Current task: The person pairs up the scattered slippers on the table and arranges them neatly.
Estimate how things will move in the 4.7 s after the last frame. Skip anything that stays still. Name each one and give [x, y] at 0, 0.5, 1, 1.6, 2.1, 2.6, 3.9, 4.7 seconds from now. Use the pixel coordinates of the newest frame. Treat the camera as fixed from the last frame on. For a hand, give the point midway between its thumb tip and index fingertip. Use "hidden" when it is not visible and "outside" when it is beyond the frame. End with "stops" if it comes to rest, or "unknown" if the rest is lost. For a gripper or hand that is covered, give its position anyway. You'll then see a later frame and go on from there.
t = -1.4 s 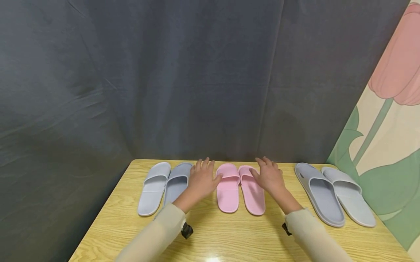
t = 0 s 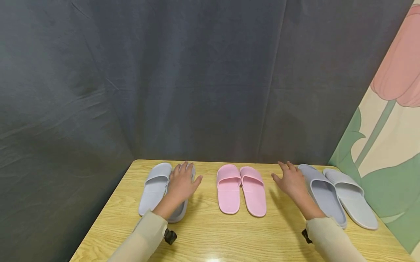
left hand: [202, 170] [197, 170] [195, 171] stops
right hand: [281, 169] [290, 170] [300, 171] [308, 172] [311, 173] [314, 175] [311, 175] [311, 176]

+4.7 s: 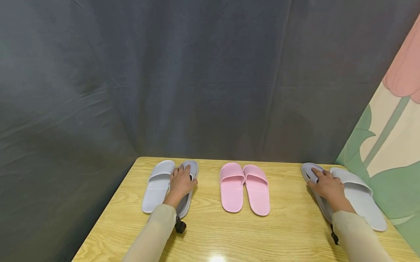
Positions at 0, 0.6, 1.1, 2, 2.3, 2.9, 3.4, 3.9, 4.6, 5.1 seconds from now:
blue-gray thick-soled slipper: [324, 194] [324, 194] [324, 193] [324, 194] [323, 194] [317, 191] [312, 189] [306, 189] [303, 189] [299, 189]
right hand: [317, 176] [316, 175] [317, 175] [317, 176] [317, 175] [312, 171] [307, 169] [302, 168] [298, 168] [293, 167]

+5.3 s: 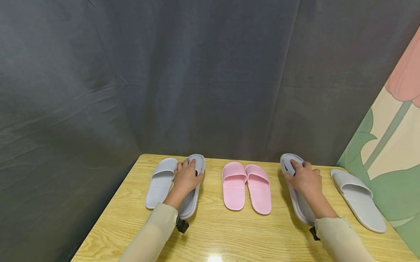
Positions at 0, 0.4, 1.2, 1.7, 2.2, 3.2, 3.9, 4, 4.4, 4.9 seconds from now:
blue-gray thick-soled slipper: [299, 188] [294, 188] [283, 188] [277, 187] [271, 187] [256, 187] [248, 187] [247, 187] [243, 188] [237, 187]
right hand: [294, 167] [289, 166] [277, 165] [272, 164] [265, 164] [250, 164] [242, 165] [241, 165] [237, 165] [231, 164]

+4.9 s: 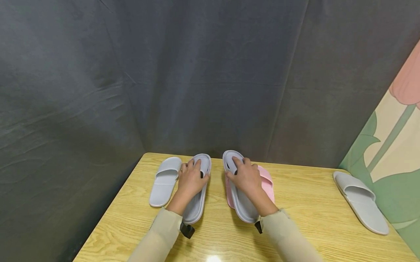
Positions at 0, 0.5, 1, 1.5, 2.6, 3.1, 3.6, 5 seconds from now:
blue-gray thick-soled slipper: [197, 188] [197, 188] [196, 187] [195, 186] [193, 184] [192, 185] [191, 186] [189, 183]
blue-gray thick-soled slipper: [241, 186] [233, 186] [227, 185] [223, 185] [216, 184] [212, 186] stops
left hand: [209, 167] [208, 166] [207, 166] [207, 166] [204, 164] [202, 166] stops
right hand: [234, 164] [227, 164] [222, 163] [220, 164] [215, 163] [212, 165] stops

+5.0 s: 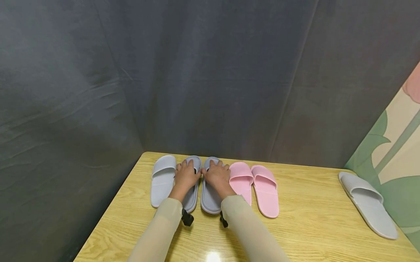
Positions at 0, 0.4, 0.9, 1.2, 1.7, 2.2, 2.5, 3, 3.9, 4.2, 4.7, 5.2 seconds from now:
left hand: [201, 166] [202, 166] [202, 168] [202, 168] [202, 168] [201, 168] [196, 164] [185, 161] [179, 162] stops
right hand: [212, 165] [211, 165] [211, 165] [211, 165] [211, 165] [213, 165] [216, 164] [222, 164] [234, 165] [241, 164] [248, 165] [259, 165]

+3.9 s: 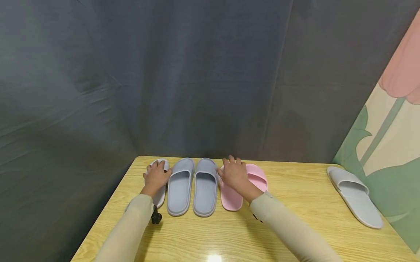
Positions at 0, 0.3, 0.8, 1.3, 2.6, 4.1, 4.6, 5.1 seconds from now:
right hand: [225, 164] [232, 163] [239, 164] [249, 163] [273, 164] [300, 162] [305, 165] [312, 167]

